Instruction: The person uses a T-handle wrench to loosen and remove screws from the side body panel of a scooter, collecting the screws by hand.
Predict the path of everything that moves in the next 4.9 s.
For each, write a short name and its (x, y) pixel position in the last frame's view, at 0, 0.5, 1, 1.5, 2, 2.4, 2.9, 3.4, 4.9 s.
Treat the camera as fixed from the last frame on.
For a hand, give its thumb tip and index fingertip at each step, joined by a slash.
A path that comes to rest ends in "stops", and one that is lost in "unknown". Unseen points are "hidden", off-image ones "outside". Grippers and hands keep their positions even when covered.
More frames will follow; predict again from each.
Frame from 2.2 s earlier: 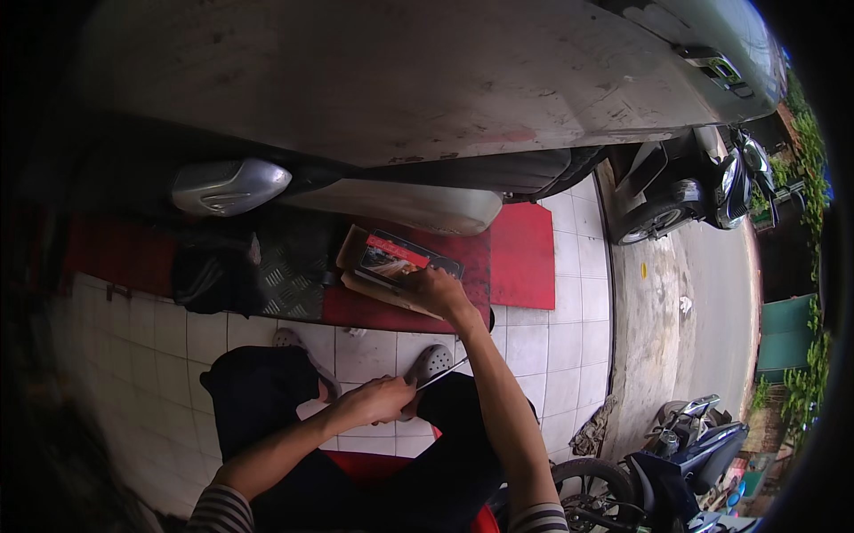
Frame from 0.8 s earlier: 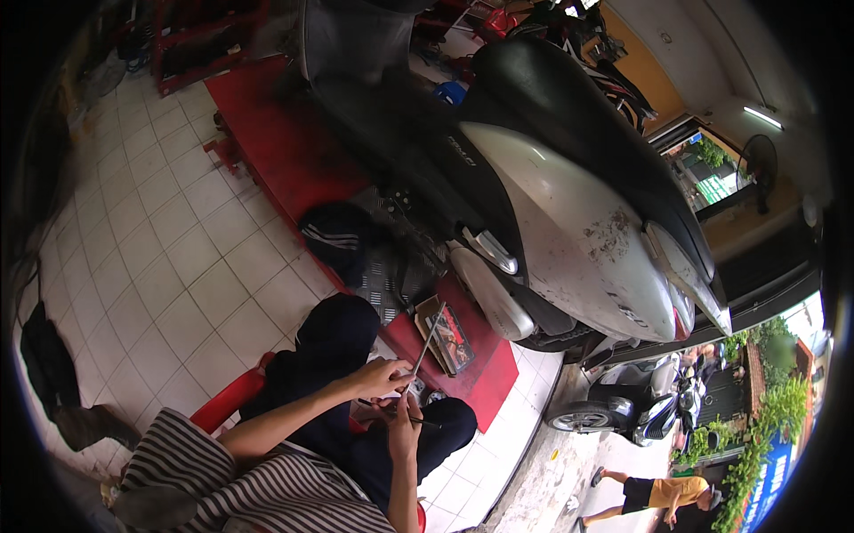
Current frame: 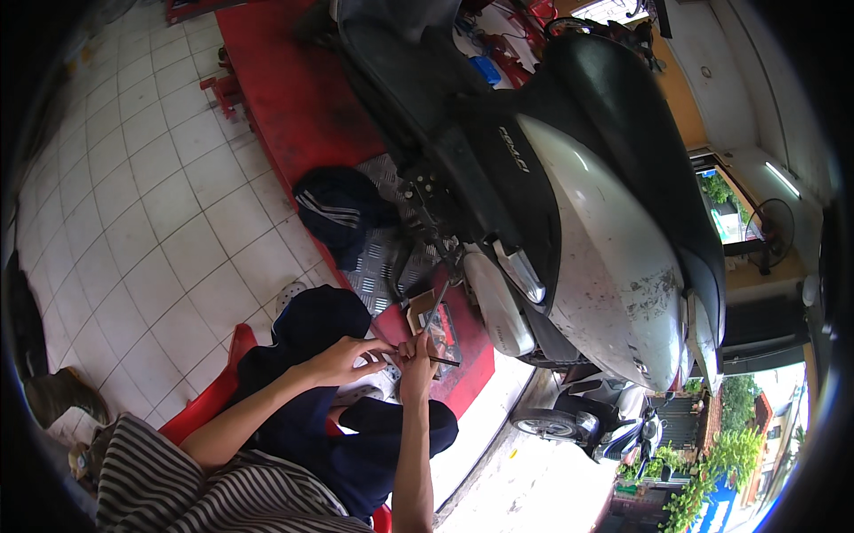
metal T-handle wrench: (427, 328) (430, 299) (420, 307) (442, 298) (418, 304) (411, 303) (418, 302) (421, 306) (406, 298)
left hand: (384, 367)/(391, 351) (379, 353)/(384, 344) (375, 348)/(378, 345) (394, 335)/(390, 310) (407, 360)/(418, 343) (405, 366)/(411, 356) (412, 361)/(419, 351) (409, 358)/(419, 349) (359, 286)/(362, 294)
right hand: (428, 332)/(416, 343) (417, 311)/(408, 318) (406, 318)/(398, 324) (436, 306)/(446, 311) (392, 344)/(404, 331) (386, 351)/(393, 345) (394, 358)/(401, 355) (392, 358)/(398, 356) (406, 340)/(397, 341)

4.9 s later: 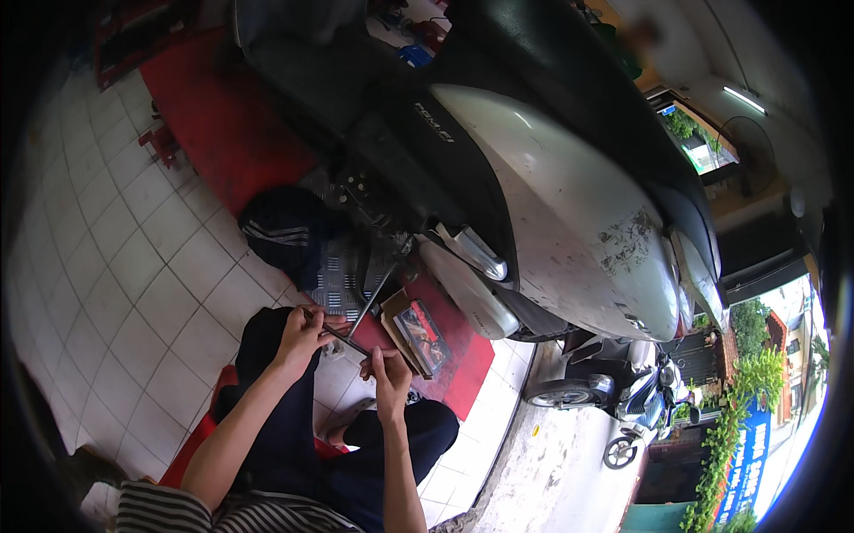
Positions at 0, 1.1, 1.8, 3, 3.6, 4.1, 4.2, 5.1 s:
left hand: (317, 306)/(322, 313) (375, 306)/(374, 316) (370, 307)/(362, 302) (373, 307)/(364, 294) (375, 299)/(368, 292) (372, 301)/(361, 290) (374, 300)/(362, 292) (375, 294)/(365, 283)
right hand: (377, 351)/(369, 353) (372, 361)/(375, 355) (360, 322)/(344, 329) (352, 319)/(352, 324) (357, 312)/(349, 314) stops

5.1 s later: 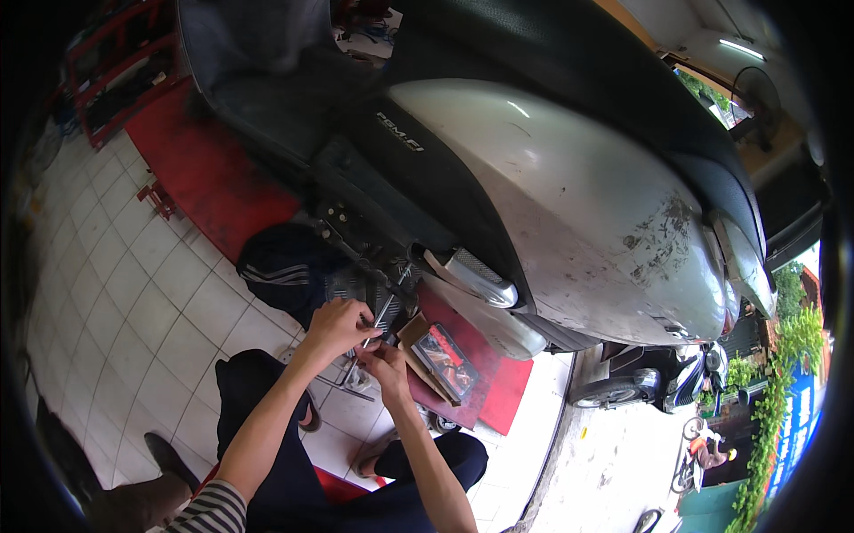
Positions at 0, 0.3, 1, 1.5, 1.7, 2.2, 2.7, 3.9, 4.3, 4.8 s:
left hand: (378, 330)/(367, 318) (386, 325)/(372, 325) (382, 328)/(368, 319) (385, 325)/(375, 325) (383, 323)/(375, 322) (380, 330)/(374, 321) (384, 330)/(376, 322) (366, 353)/(368, 347) stops
right hand: (359, 349)/(358, 349) (361, 348)/(361, 346) (364, 348)/(366, 350) (363, 357)/(358, 357) (358, 352)/(354, 357) (358, 355)/(357, 353) (362, 353)/(363, 349) (421, 272)/(416, 267) (419, 270)/(415, 265) (406, 338)/(409, 333)

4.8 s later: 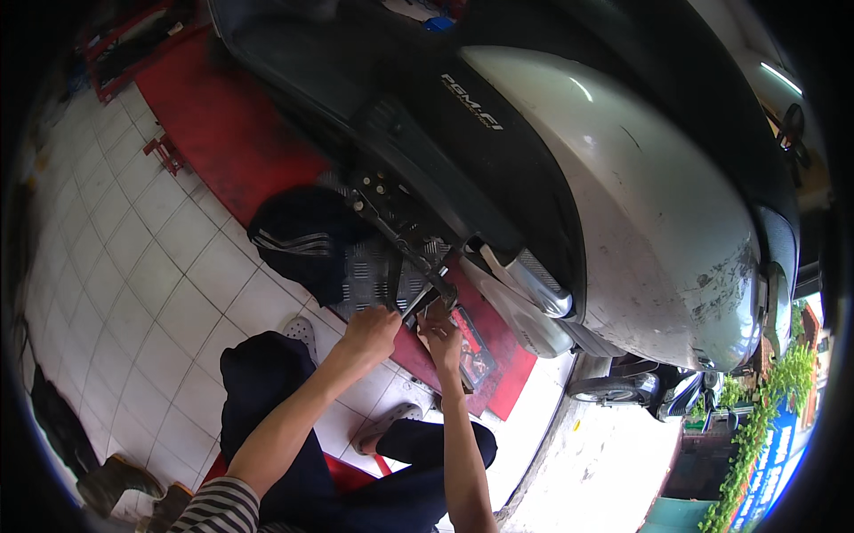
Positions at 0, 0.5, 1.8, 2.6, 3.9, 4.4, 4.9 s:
metal T-handle wrench: (406, 313) (410, 350) (498, 405) (511, 372) (445, 356) (426, 402) (420, 392)
left hand: (389, 336)/(387, 327) (402, 368)/(394, 355) (344, 392)/(336, 391) (345, 394)/(338, 393) (326, 375)/(320, 373) (330, 373)/(322, 374) (334, 376)/(327, 375)
right hand: (424, 320)/(428, 314) (437, 362)/(443, 355) (474, 443)/(466, 431) (485, 400)/(491, 387) (414, 399)/(420, 389) (407, 439)/(393, 429) (409, 405)/(399, 397)

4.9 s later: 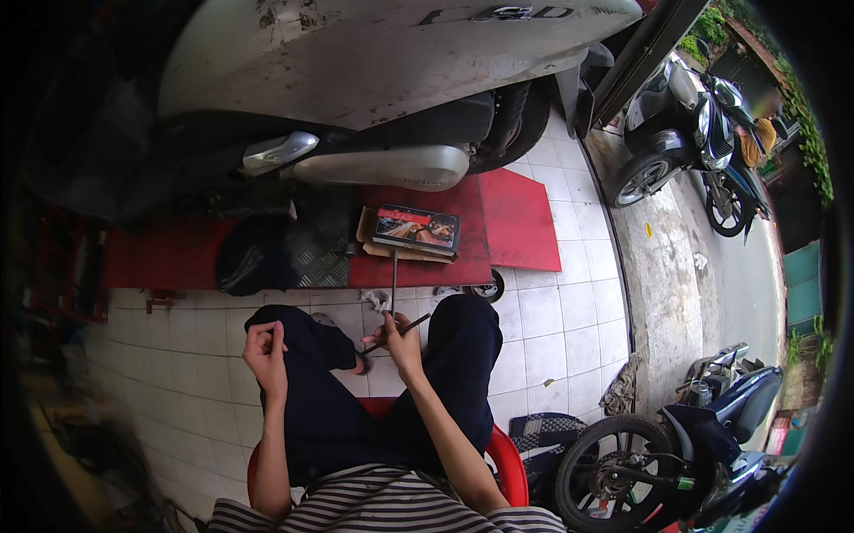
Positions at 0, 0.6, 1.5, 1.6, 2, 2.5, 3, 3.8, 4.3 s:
metal T-handle wrench: (394, 296) (421, 271) (426, 266) (427, 265) (430, 261) (438, 270) (432, 277) (439, 271) (446, 271)
brown cardboard tray: (402, 252) (397, 248) (392, 251) (392, 251) (386, 253) (387, 254) (385, 258) (395, 264) (398, 266)
left hand: (278, 325)/(278, 328) (279, 325)/(279, 330) (277, 325)/(277, 331) (277, 325)/(277, 331) (277, 325)/(277, 330) (277, 325)/(278, 330) (280, 326)/(280, 332) (390, 275)/(387, 260) (385, 267)/(379, 262)
right hand: (387, 314)/(383, 313) (419, 284)/(416, 291) (421, 270)/(424, 281) (420, 275)/(429, 288) (435, 266)/(450, 282) (442, 271)/(451, 279) (439, 277)/(447, 282) (452, 269)/(452, 280) (456, 269)/(453, 279)

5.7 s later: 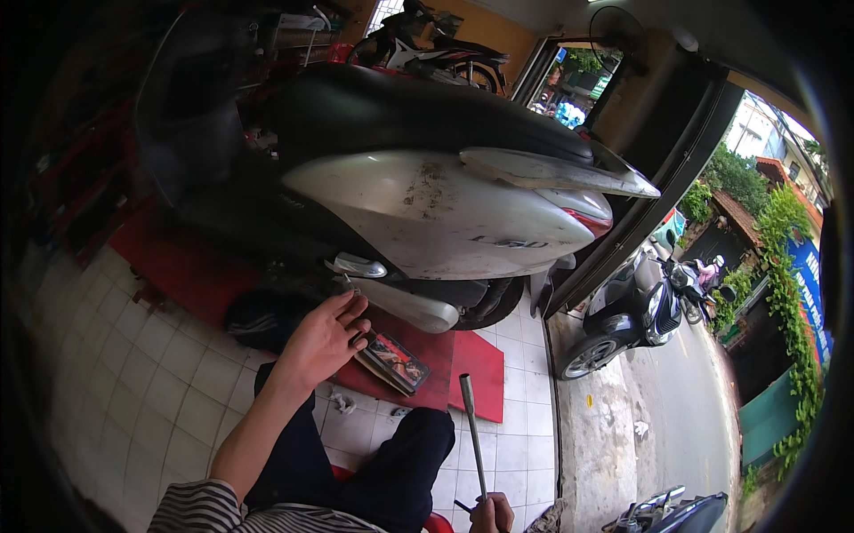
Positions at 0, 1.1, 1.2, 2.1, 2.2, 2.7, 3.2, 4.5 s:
metal T-handle wrench: (476, 450) (437, 462) (436, 462) (401, 451) (398, 439) (385, 374) (403, 355) (409, 360)
long silver screw: (351, 285) (377, 366) (378, 373) (406, 363) (404, 355) (396, 312) (414, 293) hidden
left hand: (344, 297)/(352, 299) (383, 400)/(383, 385) (381, 405)/(379, 394) (406, 408)/(399, 380) (405, 400)/(398, 368) (394, 347)/(388, 323) (411, 327)/(405, 308) (406, 303)/(401, 310)
right hand: (482, 494)/(475, 494) (451, 519)/(474, 497) (454, 517)/(476, 496) (388, 513)/(400, 510) (375, 501)/(386, 498) (367, 419)/(370, 421) (389, 387)/(389, 391) (401, 405)/(407, 403)

